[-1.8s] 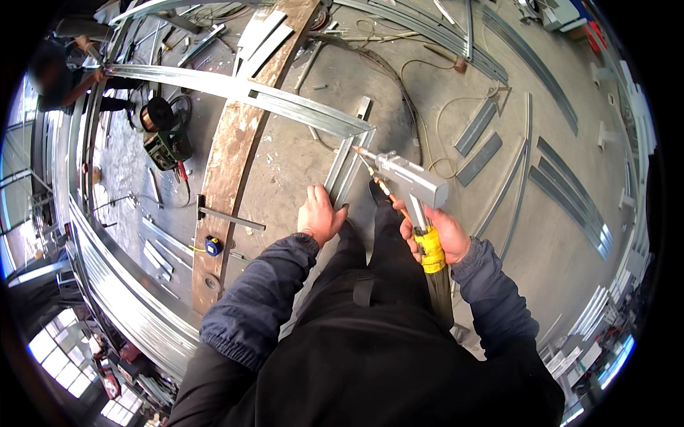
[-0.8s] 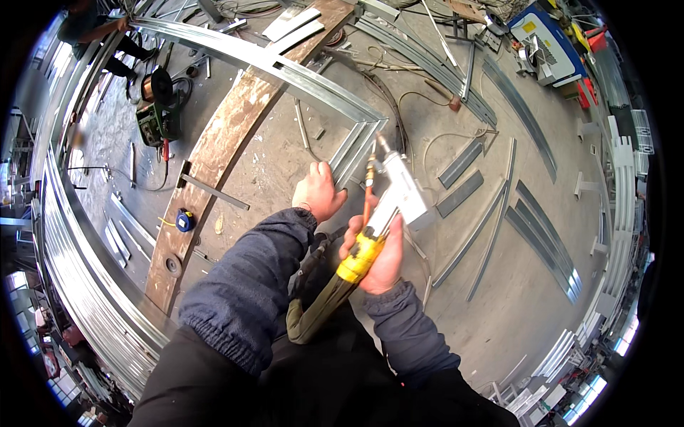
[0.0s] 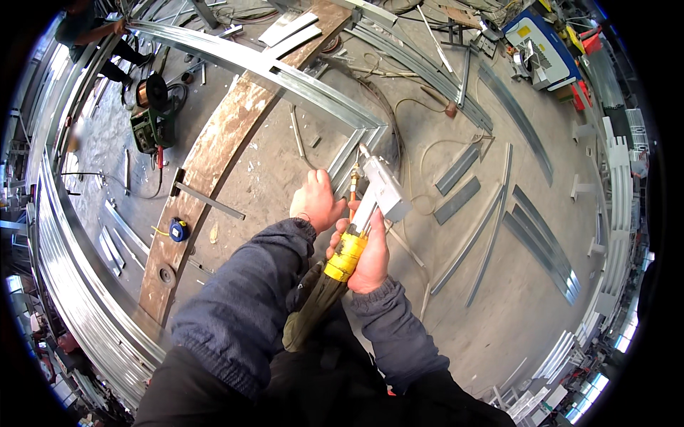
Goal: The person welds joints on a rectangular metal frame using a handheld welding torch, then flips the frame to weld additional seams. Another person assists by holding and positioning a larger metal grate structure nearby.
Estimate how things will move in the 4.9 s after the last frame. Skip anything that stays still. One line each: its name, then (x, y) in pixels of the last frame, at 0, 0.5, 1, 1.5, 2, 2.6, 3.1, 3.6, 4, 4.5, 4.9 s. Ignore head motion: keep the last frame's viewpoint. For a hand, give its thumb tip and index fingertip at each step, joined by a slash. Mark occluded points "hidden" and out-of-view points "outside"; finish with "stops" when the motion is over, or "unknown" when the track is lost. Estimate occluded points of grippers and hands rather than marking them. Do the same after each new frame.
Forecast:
silver welding torch with yellow-taped handle: (367, 208) (366, 206) (348, 211) (348, 207) (349, 205) (356, 212) (361, 207) (360, 205) (360, 203) (354, 206) (353, 204)
left hand: (345, 201)/(322, 182) (345, 200)/(322, 182) (327, 193)/(317, 183) (332, 198)/(315, 181) (328, 197)/(315, 181) (341, 201)/(319, 183) stops
right hand: (380, 211)/(351, 209) (381, 210)/(351, 209) (354, 214)/(335, 209) (353, 217)/(333, 208) (352, 213)/(334, 204) (363, 222)/(342, 208) (370, 215)/(344, 210) (371, 213)/(344, 208) (372, 210)/(346, 211) (360, 216)/(339, 211) (359, 215)/(338, 212)

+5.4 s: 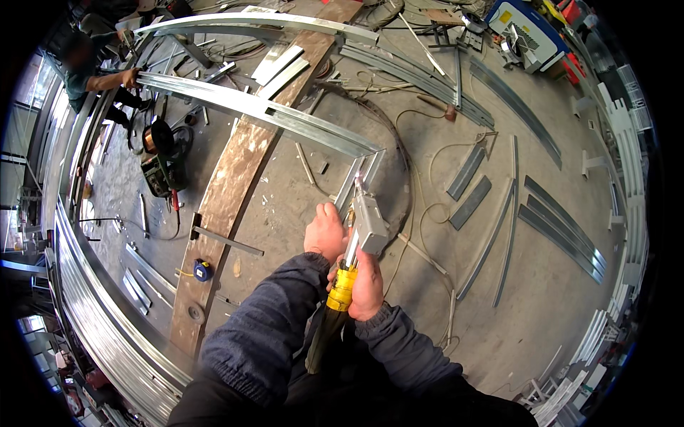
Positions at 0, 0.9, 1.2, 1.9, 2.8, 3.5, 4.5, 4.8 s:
left hand: (350, 226)/(331, 214) (344, 222)/(330, 214) (338, 219)/(329, 214) (337, 220)/(329, 215) (356, 226)/(331, 216) stops
right hand: (362, 246)/(345, 243) (355, 252)/(342, 247) (352, 253)/(340, 251) (351, 254)/(337, 259) (376, 246)/(353, 241) stops

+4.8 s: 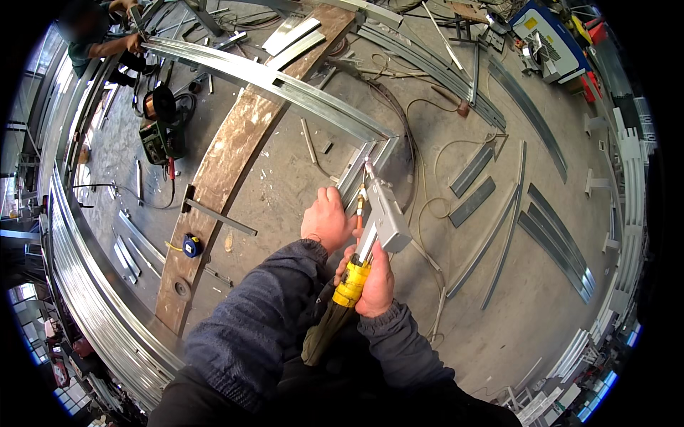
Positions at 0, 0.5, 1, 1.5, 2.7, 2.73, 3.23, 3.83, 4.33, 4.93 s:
silver welding torch with yellow-taped handle: (371, 233) (370, 234) (367, 235) (365, 235) (310, 229) (302, 229) (297, 213) (298, 205) (303, 206) (310, 211)
left hand: (354, 215)/(334, 200) (352, 215)/(334, 199) (351, 214)/(334, 199) (351, 215)/(334, 198) (287, 314)/(283, 288) (279, 310)/(277, 286) (258, 281)/(274, 282) (259, 272)/(274, 277) (264, 279)/(278, 280) (274, 287)/(286, 278)
right hand: (380, 239)/(356, 235) (378, 242)/(354, 236) (376, 244)/(353, 238) (371, 247)/(352, 236) (306, 234)/(312, 221) (296, 236)/(303, 222) (279, 226)/(289, 218) (283, 216)/(288, 214) (290, 219)/(292, 215) (300, 226)/(300, 217)

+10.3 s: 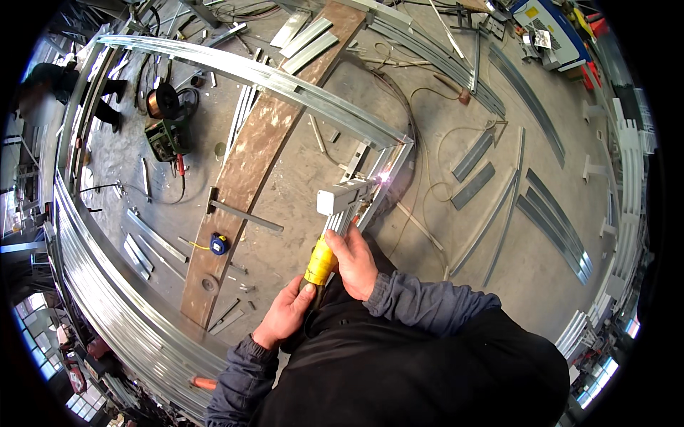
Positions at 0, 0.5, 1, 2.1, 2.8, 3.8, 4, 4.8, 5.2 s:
silver welding torch with yellow-taped handle: (337, 217) (354, 260) (403, 341) (351, 302) (349, 300) (346, 306) (346, 305) (344, 309) (347, 313)
left hand: (312, 287)/(320, 280) (322, 337)/(321, 306) (312, 296)/(292, 288) (312, 297)/(296, 293) stops
right hand: (330, 233)/(328, 224) (362, 271)/(344, 245) (408, 354)/(390, 326) (360, 311)/(343, 293) (357, 309)/(341, 295) (354, 312)/(337, 300) (354, 312)/(337, 301) (353, 314)/(335, 307) (356, 321)/(337, 310)

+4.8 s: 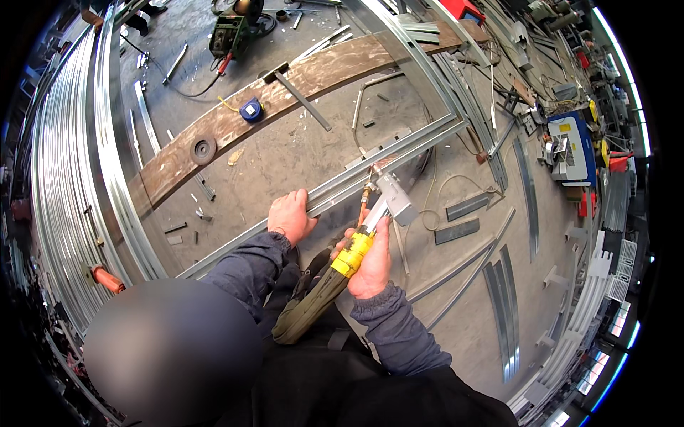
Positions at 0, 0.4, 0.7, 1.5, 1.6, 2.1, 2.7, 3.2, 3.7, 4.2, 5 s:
silver welding torch with yellow-taped handle: (377, 212) (379, 218) (393, 214) (391, 209) (394, 209) (396, 207) (390, 209) (389, 210) (384, 211) (330, 198) (323, 160)
left hand: (314, 216)/(302, 201) (314, 217)/(303, 201) (324, 220)/(311, 190) (338, 290)/(337, 295) (343, 290)/(340, 296) (346, 291)/(339, 300) (341, 292)/(341, 297) (339, 291)/(338, 296) (332, 302)/(333, 285) (287, 271)/(283, 220) (259, 226)/(275, 196)
right hand: (390, 218)/(362, 212) (390, 227)/(364, 216) (406, 223)/(380, 209) (402, 214)/(376, 205) (406, 213)/(379, 205) (408, 211)/(381, 204) (404, 214)/(376, 205) (401, 211)/(374, 207) (397, 213)/(371, 203) (323, 203)/(331, 185) (326, 151)/(308, 167)

